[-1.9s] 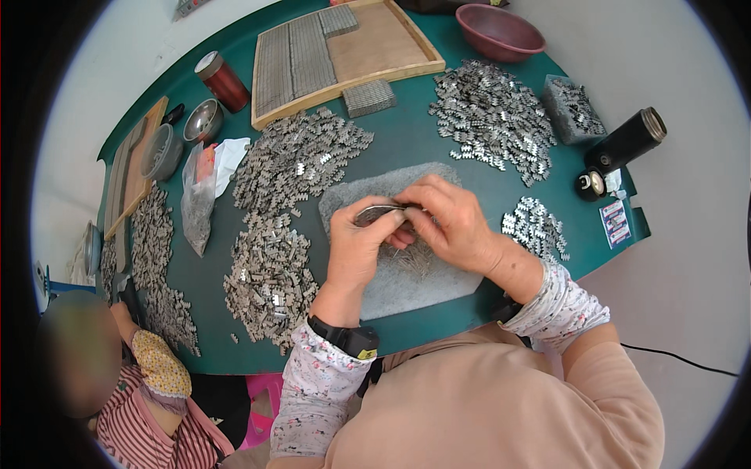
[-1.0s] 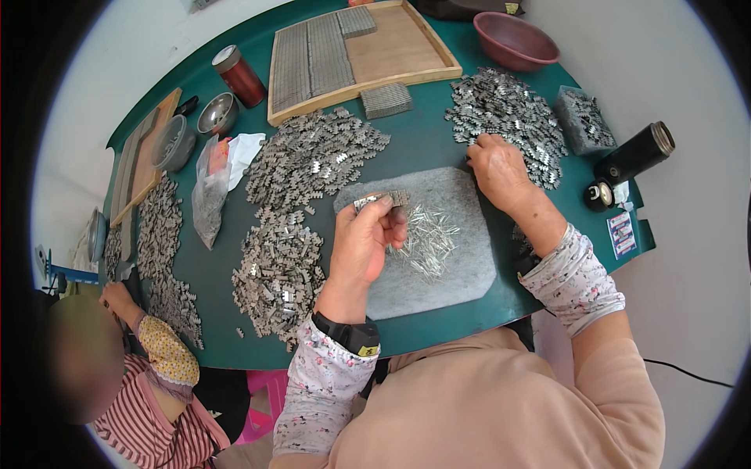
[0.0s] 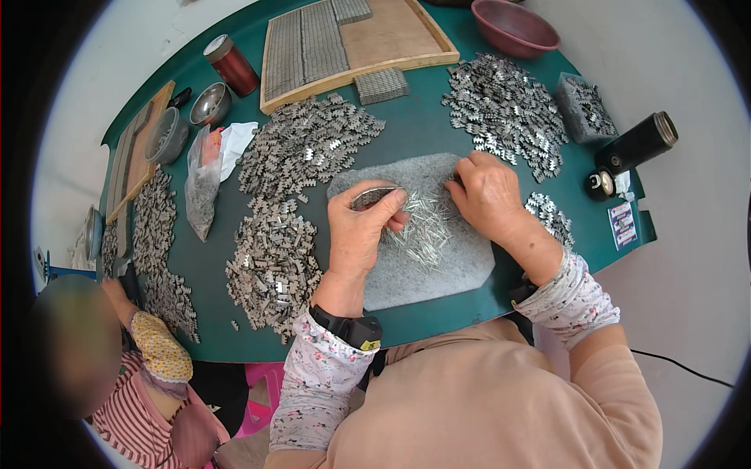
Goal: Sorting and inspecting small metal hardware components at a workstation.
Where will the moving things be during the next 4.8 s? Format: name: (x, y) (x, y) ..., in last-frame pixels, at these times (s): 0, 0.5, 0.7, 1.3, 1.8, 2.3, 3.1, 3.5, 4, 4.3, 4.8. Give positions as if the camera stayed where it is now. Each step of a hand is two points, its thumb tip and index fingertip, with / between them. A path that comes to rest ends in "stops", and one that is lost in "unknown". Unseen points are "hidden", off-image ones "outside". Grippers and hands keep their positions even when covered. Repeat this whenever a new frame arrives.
long metal link watch band: (373, 193) (381, 194) (384, 193) (375, 191) (380, 193) (386, 190) (391, 194) (393, 194) (380, 193) (387, 191) (401, 192)
left hand: (402, 193)/(400, 189) (403, 195)/(404, 186) (405, 196)/(405, 185) (394, 193)/(395, 181) (401, 198)/(400, 184) (404, 197)/(403, 180) (407, 201)/(408, 184) (408, 202)/(409, 185) (395, 194)/(389, 174) (398, 192)/(393, 168) (386, 183)/(395, 167)
right hand: (455, 184)/(465, 179) (423, 202)/(426, 192) (421, 202)/(422, 189) (464, 195)/(461, 189) (452, 210)/(449, 205) (441, 197)/(434, 185) (424, 185)/(419, 184) (422, 189)/(419, 186) (407, 211)/(406, 189) (416, 206)/(415, 184) (426, 205)/(425, 180)

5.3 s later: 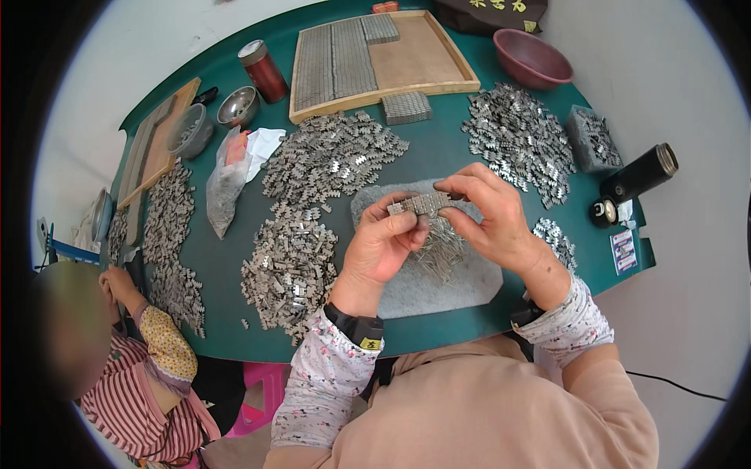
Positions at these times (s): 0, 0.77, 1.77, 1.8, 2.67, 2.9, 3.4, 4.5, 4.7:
long metal link watch band: (420, 204) (410, 205) (389, 213) (388, 214) (398, 213) (400, 212) (414, 216) (399, 208) (402, 210)
left hand: (409, 214)/(417, 194) (408, 208)/(419, 188) (421, 211)/(419, 211) (420, 210)/(419, 210) (427, 212)/(429, 211) (429, 212)/(430, 208) (441, 221)/(441, 215) (425, 211)/(425, 208) (427, 213)/(427, 211)
right hand: (451, 211)/(448, 187) (441, 215)/(440, 189) (531, 240)/(532, 230) (531, 240)/(532, 230) (489, 240)/(492, 237) (490, 237)/(489, 230) (461, 219)/(465, 208) (466, 227)/(467, 221) (468, 229)/(467, 221)

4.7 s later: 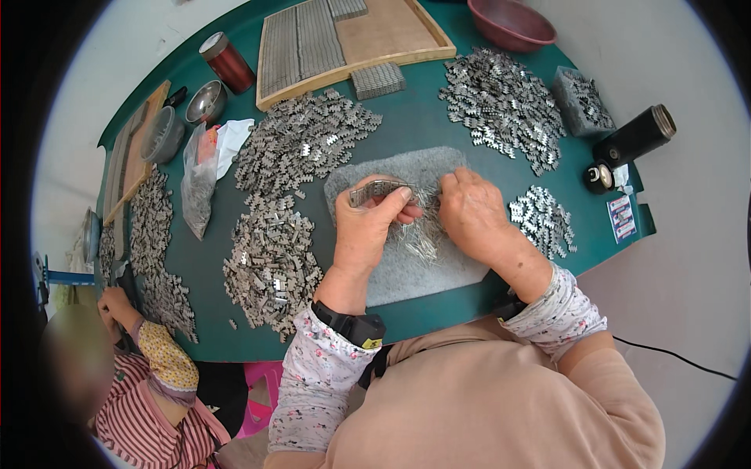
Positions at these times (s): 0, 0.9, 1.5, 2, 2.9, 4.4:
long metal link watch band: (378, 189) (378, 189) (394, 193) (393, 196) (383, 194) (378, 112)
left hand: (406, 190)/(406, 187) (408, 192)/(409, 189) (420, 200)/(421, 191) (419, 201)/(421, 196) (409, 195)/(412, 192) (376, 120)/(372, 120)
right hand: (453, 203)/(451, 195) (455, 207)/(447, 198) (436, 188)/(436, 184) (436, 189)/(434, 189) (422, 189)/(424, 181) (404, 110)/(408, 104)

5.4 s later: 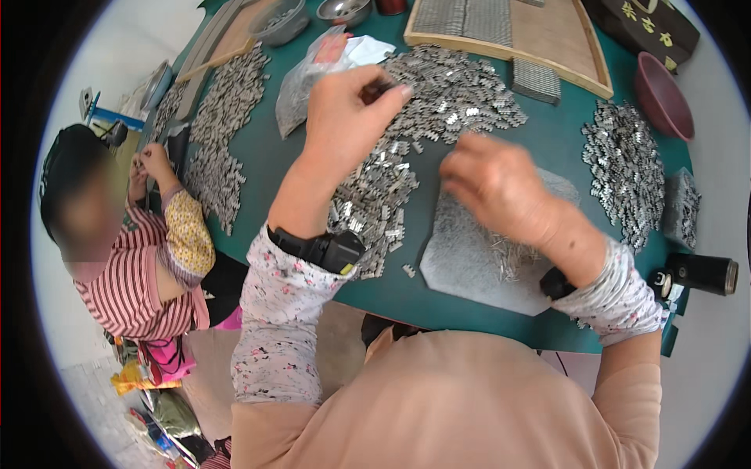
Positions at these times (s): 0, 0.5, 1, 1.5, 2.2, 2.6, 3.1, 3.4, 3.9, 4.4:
short metal link watch band: hidden hidden (380, 166) (464, 149) (453, 133) (463, 144) (474, 155) (450, 142) stops
left hand: (406, 94)/(396, 97) (371, 147)/(370, 150) (411, 149)/(414, 144) (466, 146)/(470, 149) (448, 133)/(453, 136) (461, 143)/(460, 144) (474, 159)/(479, 156) (453, 142)/(456, 144) stops
right hand: (461, 180)/(462, 172) (415, 269)/(417, 257) (439, 209)/(437, 196) (487, 137)/(484, 132) (475, 129)/(480, 119) (475, 149)/(475, 136) (487, 162)/(487, 152) (482, 133)/(490, 122) (491, 155)/(491, 150) (493, 161)/(498, 154)

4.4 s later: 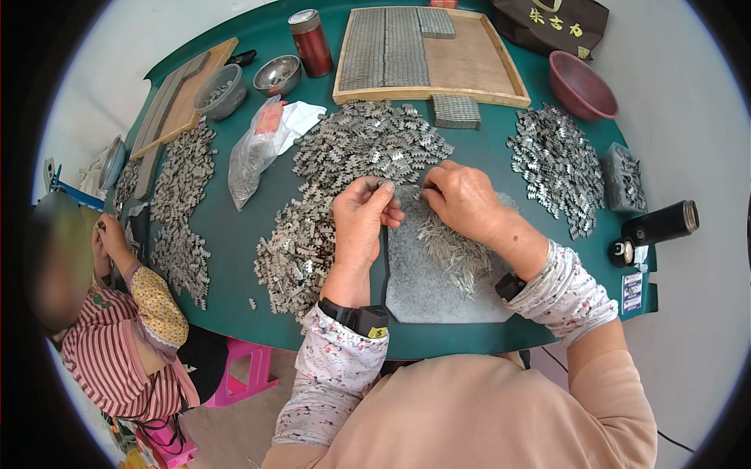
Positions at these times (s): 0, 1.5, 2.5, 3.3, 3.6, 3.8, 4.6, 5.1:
short metal link watch band: (384, 184) (411, 190) (384, 179) (439, 201) (440, 196) (432, 199) (440, 207) (444, 208)
left hand: (389, 183)/(391, 187) (415, 193)/(416, 193) (387, 180)/(391, 177) (444, 205)/(449, 204) (444, 195)/(451, 197) (440, 199)/(444, 199) (448, 205)/(454, 211) (451, 208)/(455, 212)
right hand: (430, 194)/(433, 187) (427, 194)/(428, 185) (416, 174)/(423, 164) (463, 208)/(461, 199) (496, 216)/(494, 210) (487, 227)/(488, 223) (490, 226)/(491, 221) (508, 219)/(505, 212)

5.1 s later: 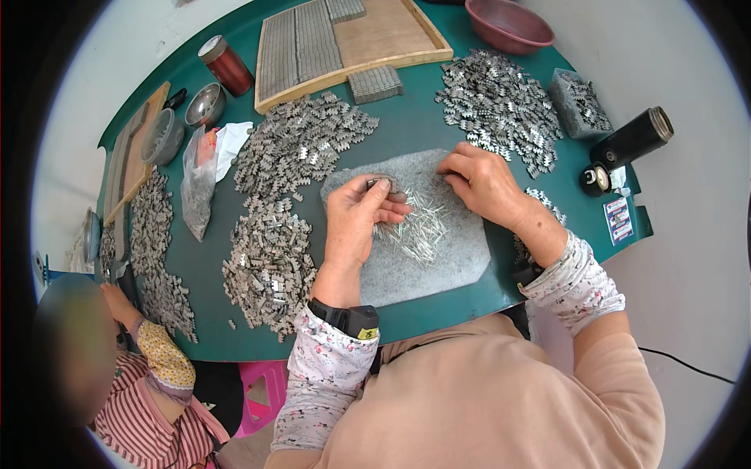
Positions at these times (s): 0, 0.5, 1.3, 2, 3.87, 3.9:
short metal link watch band: (379, 183) (381, 184) (399, 189) (402, 193) stops
left hand: (385, 180)/(393, 183) (387, 182)/(397, 184) (406, 193)/(412, 187) stops
right hand: (454, 175)/(449, 169) (452, 184)/(442, 178) (425, 182)/(427, 179) (423, 199)/(423, 187) (424, 182)/(428, 177) (424, 182)/(428, 177)

